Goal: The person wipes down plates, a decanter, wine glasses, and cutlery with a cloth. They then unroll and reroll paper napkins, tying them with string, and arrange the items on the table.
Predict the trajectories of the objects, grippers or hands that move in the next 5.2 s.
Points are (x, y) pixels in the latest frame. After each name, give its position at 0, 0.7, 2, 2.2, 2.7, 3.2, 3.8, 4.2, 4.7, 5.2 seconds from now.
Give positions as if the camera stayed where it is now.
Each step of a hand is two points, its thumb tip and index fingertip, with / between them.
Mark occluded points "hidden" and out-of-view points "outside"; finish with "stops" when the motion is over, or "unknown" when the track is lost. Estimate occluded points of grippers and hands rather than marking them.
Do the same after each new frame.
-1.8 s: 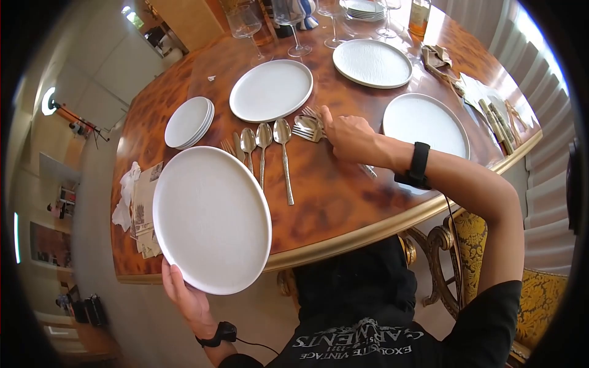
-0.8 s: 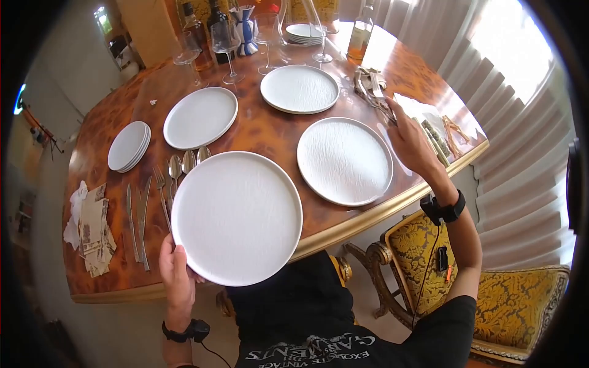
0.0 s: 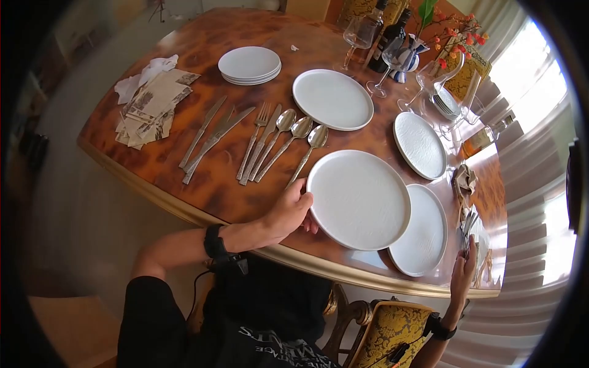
large white plate: (359, 200) (312, 185) (330, 195) stops
silver spoon: (308, 155) (308, 155) (304, 138) (302, 139) (294, 136) (279, 135) (383, 200) (433, 204) (431, 215) (298, 148)
silver spoon: (286, 146) (286, 146) (293, 134) (293, 133) (273, 131) (271, 139) (271, 139) (272, 131) (264, 115) (217, 109)
silver spoon: (274, 141) (274, 141) (283, 125) (280, 128) (259, 129) (256, 137) (256, 137) (258, 128) (250, 118) (206, 108)
silver fork: (253, 140) (253, 140) (253, 140) (253, 140) (253, 121) (250, 128) (250, 128) (253, 118) (243, 116) (206, 113)
left hand: (311, 194)/(319, 191) (271, 175)/(283, 164) (281, 150)/(274, 140) (276, 146)/(268, 143) (253, 146)/(251, 144) (253, 145)/(242, 151) (327, 224)/(316, 217) (245, 152)/(253, 121) (233, 145)/(243, 113) (191, 137)/(196, 108)
right hand: (462, 259)/(470, 236) (462, 252)/(470, 238) (334, 242)/(331, 223) (341, 243)/(338, 227) (359, 248)/(356, 233) (371, 243)/(366, 235) (384, 197)/(367, 190) (425, 209)/(404, 205) (428, 222)/(409, 216) (285, 152)/(279, 157)

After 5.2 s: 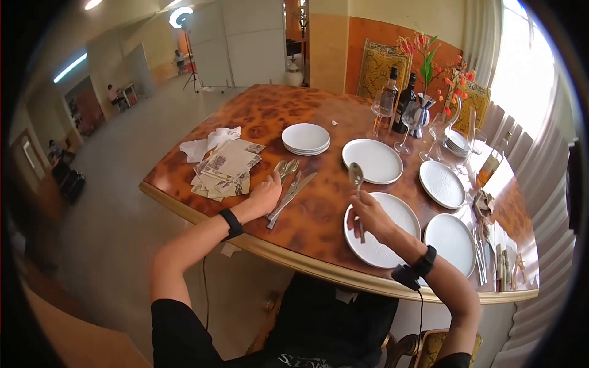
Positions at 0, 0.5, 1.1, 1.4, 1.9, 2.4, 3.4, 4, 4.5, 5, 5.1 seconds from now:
silver fork: hidden hidden hidden hidden hidden hidden (477, 199) (428, 153) (415, 161) (408, 177) (408, 178)
silver fork: hidden hidden hidden hidden hidden hidden hidden (493, 248) (510, 243) (501, 233) (495, 236)
silver spoon: (358, 196) (304, 178) (314, 177) (387, 208) (478, 250) stops
silver spoon: (278, 172) (282, 176) (289, 173) hidden hidden hidden hidden hidden hidden (311, 178) (311, 178)
silver fork: (279, 177) (279, 176) (283, 174) hidden hidden hidden hidden hidden hidden (297, 177) (297, 177)
left hand: (270, 194)/(274, 172) (281, 191)/(282, 183) (292, 185)/(294, 174) (330, 173)/(323, 173) (387, 183)/(381, 183) (468, 228)/(465, 226) (486, 190)/(482, 200) (426, 153)/(427, 163) (412, 165)/(414, 170) (406, 176)/(407, 189) (404, 178)/(406, 191)
right hand: (353, 197)/(347, 202) (289, 197)/(292, 197) (301, 194)/(302, 199) (368, 190)/(369, 196) (482, 260)/(486, 258) (484, 259)/(486, 263) (491, 255)/(492, 254) (494, 256)/(495, 259) (509, 246)/(507, 252) (504, 239)/(499, 246) (501, 234)/(496, 238)

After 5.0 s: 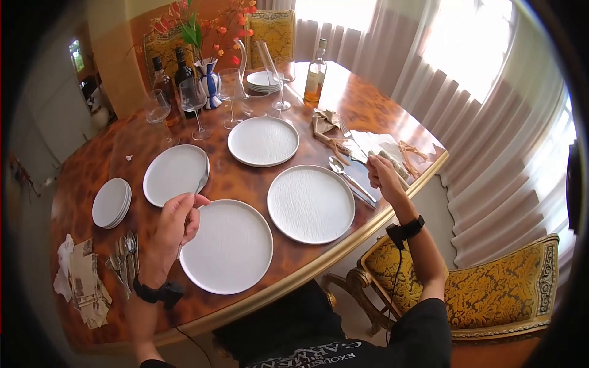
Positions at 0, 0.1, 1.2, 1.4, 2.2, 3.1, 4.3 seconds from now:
silver fork: (197, 193) (198, 194) (256, 174) (277, 169) (365, 166) (355, 173) hidden
silver fork: (363, 152) (357, 158) (301, 134) stops
silver fork: (357, 191) (357, 191) (357, 191) (357, 191) (357, 191) hidden (345, 177)
left hand: (192, 196)/(205, 205) (193, 198)/(206, 207) (254, 168)/(263, 174) (276, 163)/(285, 165) (170, 199)/(177, 211) (145, 211)/(151, 219) (156, 216)/(160, 223)
right hand: (371, 155)/(370, 165) (364, 151)/(361, 158) (285, 164)/(272, 164) (292, 185)/(281, 191) (370, 172)/(372, 172) (365, 186)/(369, 186) (347, 171)/(343, 175)

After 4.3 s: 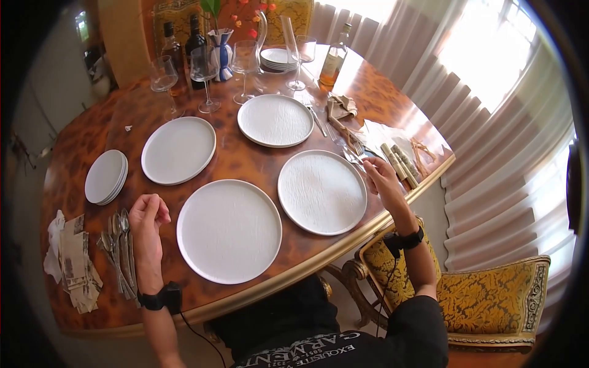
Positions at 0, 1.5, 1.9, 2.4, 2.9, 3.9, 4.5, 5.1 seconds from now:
silver fork: (363, 168) (275, 210) (267, 210) (266, 210) (263, 216) stops
silver spoon: hidden (126, 239) (126, 239) (121, 237) (118, 220) (218, 199) (264, 209) (290, 206)
silver table knife: hidden hidden (130, 238) (126, 236) (127, 228) (264, 220) (249, 233) (249, 233)
left hand: (156, 196)/(159, 203) (116, 231)/(114, 233) (132, 253)/(123, 251) (127, 254)/(123, 253) (125, 222)/(131, 229) (216, 209)/(225, 213) (267, 216)/(276, 218) (269, 249)/(277, 232)
right hand: (366, 163)/(361, 166) (298, 231)/(289, 218) (282, 237)/(275, 221) (270, 244)/(274, 236) (248, 264)/(244, 251) (284, 259)/(286, 240) (276, 260)/(272, 254) (304, 249)/(301, 255)

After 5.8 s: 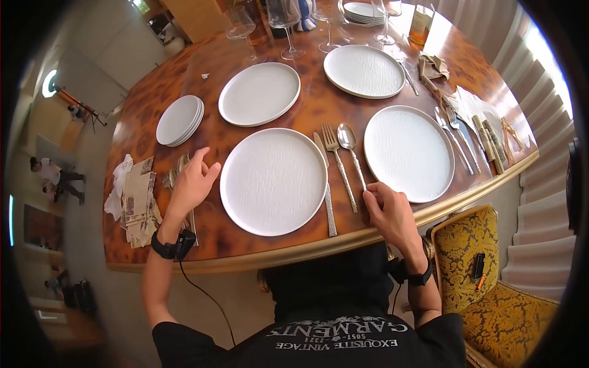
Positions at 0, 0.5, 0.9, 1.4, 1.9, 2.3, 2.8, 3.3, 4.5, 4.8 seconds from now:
large white plate: (273, 181) (270, 180) (263, 182) stops
rolled printed paper napkin: (484, 139) (484, 139) (484, 139) (484, 139) (484, 139) (483, 134) (423, 130) (287, 156) (239, 158) (234, 158)
tan raffia string: (510, 135) (510, 135) (510, 135) (510, 135) (510, 135) (510, 135) (510, 135) (510, 135) (508, 128) (530, 92)
left hand: (219, 166)/(210, 152) (224, 177)/(226, 169) (217, 181)/(219, 173) (172, 204)/(184, 219) (200, 233)/(200, 230) (203, 234)/(204, 229) (240, 228)/(251, 205) (272, 149)/(281, 141) (213, 147)/(218, 131) (205, 147)/(210, 133)
right hand: (367, 194)/(368, 196) (370, 191)/(371, 190) (370, 192)/(370, 191) (375, 201)/(379, 207) (464, 165)/(465, 162) (488, 145)/(490, 146) (439, 160)/(445, 144) (315, 176)/(315, 151) (507, 133)/(507, 138) (538, 86)/(533, 92)

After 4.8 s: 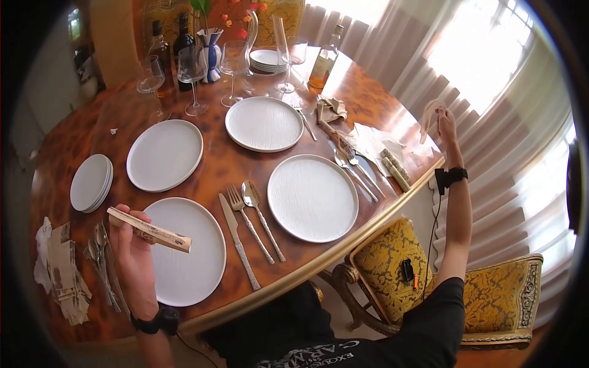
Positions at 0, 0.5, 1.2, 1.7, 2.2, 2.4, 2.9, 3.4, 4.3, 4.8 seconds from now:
rolled printed paper napkin: (150, 230) (145, 227) (152, 228) (159, 228) (238, 264) (227, 257) (178, 236) (172, 229) (207, 269) (194, 244)
tan raffia string: (431, 114) (359, 85) (408, 89) (373, 147) (375, 157) stops
left hand: (123, 222)/(126, 206) (119, 221)/(122, 202) (128, 222)/(129, 204) (137, 220)/(138, 205) (245, 270)/(237, 240) (235, 265)/(230, 232) (180, 226)/(158, 188) (170, 227)/(144, 197) (211, 264)/(201, 234) (185, 243)/(182, 233)
right hand: (439, 106)/(434, 112) (401, 72)/(396, 83) (413, 90)/(416, 93) (383, 159)/(385, 156) (260, 293)/(254, 259) (246, 282)/(247, 264) (200, 239)/(205, 231) (193, 233)/(193, 227) (203, 259)/(195, 222) (219, 234)/(215, 213)

